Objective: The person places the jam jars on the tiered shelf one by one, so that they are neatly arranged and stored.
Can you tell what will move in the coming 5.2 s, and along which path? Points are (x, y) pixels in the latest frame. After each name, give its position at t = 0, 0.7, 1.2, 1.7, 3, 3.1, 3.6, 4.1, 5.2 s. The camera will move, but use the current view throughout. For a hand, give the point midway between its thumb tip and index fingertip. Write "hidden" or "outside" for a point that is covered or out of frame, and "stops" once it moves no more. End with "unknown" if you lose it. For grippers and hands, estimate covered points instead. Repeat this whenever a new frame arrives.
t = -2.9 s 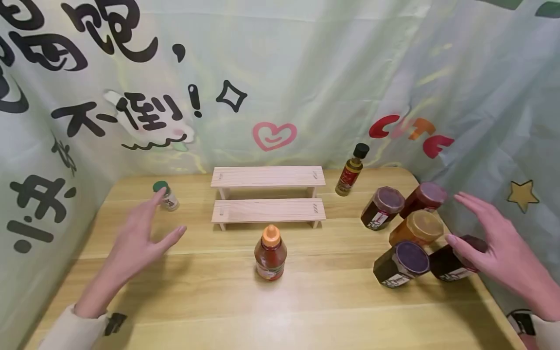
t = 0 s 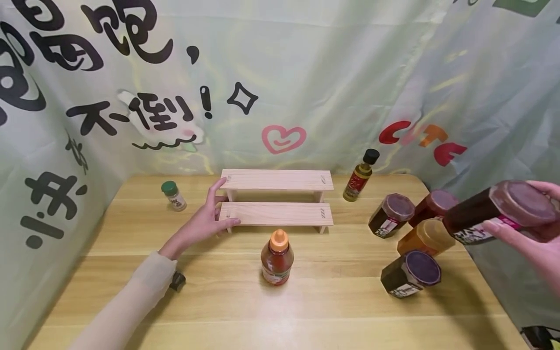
dark jam jar with mauve lid: (497, 212) (392, 177) (343, 163) (300, 160) (262, 162) stops
right hand: (511, 204) (402, 168) (350, 151) (305, 149) (264, 152) (264, 152) (263, 153) (297, 143) (411, 203)

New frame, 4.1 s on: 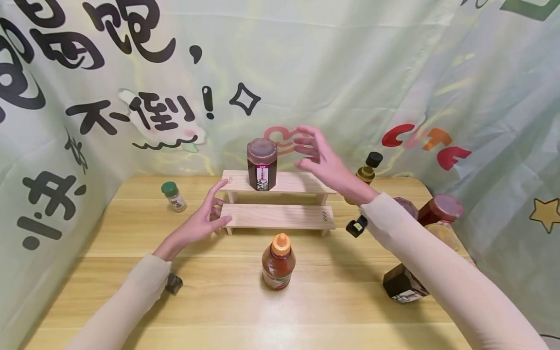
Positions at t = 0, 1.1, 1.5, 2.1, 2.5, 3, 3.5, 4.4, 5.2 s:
blackish jam jar with dark purple lid: (403, 285) (403, 285) (403, 285) (416, 277) (417, 278) (413, 276) (395, 267) (357, 213) (326, 172)
right hand: (300, 145) (416, 207) (428, 245) (427, 277) (426, 277) (418, 277) (403, 265) (369, 206) (336, 165)

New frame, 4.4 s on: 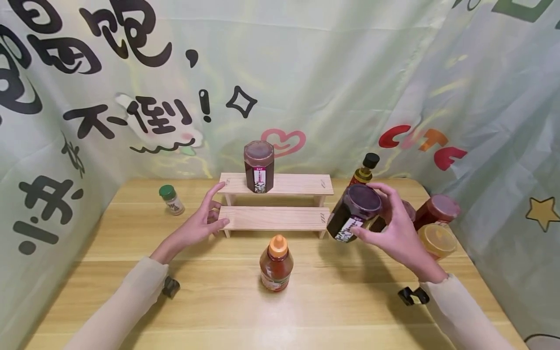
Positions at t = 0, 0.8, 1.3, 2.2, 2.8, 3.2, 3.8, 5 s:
blackish jam jar with dark purple lid: (353, 214) (322, 174) (310, 166) stops
right hand: (366, 207) (333, 166) (320, 160) (318, 161) (342, 161) (381, 171) (451, 208) (443, 244)

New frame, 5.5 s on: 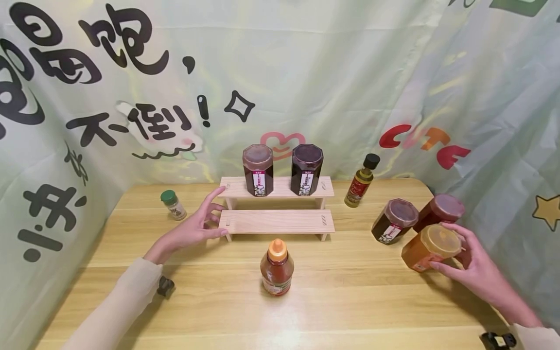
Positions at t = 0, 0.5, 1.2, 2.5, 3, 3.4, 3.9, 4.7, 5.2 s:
orange jam jar: (431, 248) (428, 255) (390, 244) (274, 213) (252, 214) (247, 214) (244, 212) (239, 207) (239, 207)
right hand: (447, 246) (445, 250) (409, 239) (283, 208) (258, 210) (252, 209) (251, 208) (246, 205) (250, 207)

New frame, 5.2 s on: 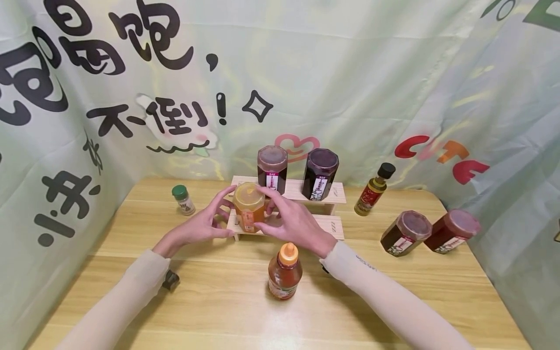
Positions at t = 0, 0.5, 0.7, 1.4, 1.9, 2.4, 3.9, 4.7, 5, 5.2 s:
dark jam jar with mauve lid: (406, 233) (406, 233) (406, 233) (406, 233) (406, 233) (406, 233) (407, 235) (389, 232) (370, 229) (357, 226)
right hand: (261, 208) (275, 205) (287, 204) (353, 213) (400, 216) (425, 218) (416, 232) (396, 230) (378, 227) (364, 223)

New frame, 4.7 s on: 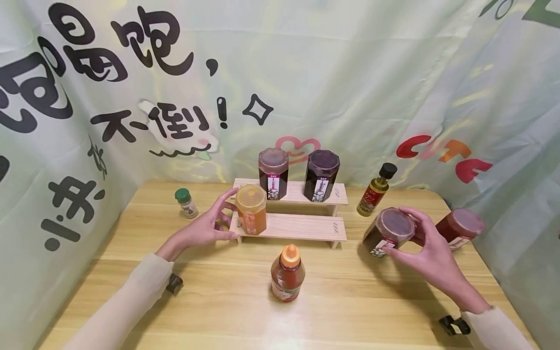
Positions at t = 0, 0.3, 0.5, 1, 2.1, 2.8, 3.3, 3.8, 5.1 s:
dark jam jar with mauve lid: (388, 232) (370, 230) (356, 227) (322, 224) (295, 214) stops
right hand: (398, 231) (380, 228) (365, 224) (327, 220) (304, 213) (303, 210) (303, 211) (303, 210) (363, 211)

